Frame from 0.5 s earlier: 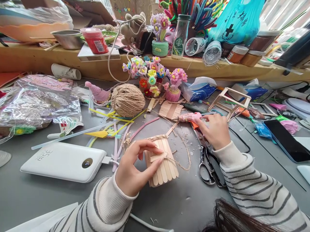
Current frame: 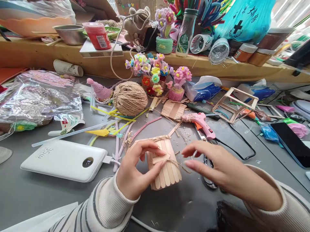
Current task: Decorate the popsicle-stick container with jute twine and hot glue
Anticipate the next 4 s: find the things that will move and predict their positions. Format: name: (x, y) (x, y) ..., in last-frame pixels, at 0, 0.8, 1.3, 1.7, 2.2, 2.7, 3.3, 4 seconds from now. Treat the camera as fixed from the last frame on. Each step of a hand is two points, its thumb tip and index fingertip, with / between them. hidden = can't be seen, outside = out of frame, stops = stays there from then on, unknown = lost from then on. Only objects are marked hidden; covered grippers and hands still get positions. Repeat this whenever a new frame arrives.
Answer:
short strand of jute twine: (179, 164) (174, 157) (174, 155) (173, 155) stops
right hand: (187, 162)/(185, 157) (181, 154)/(184, 158) (181, 153)/(183, 157) (180, 152)/(181, 155) (179, 151)/(179, 154) (176, 152)/(177, 155) stops

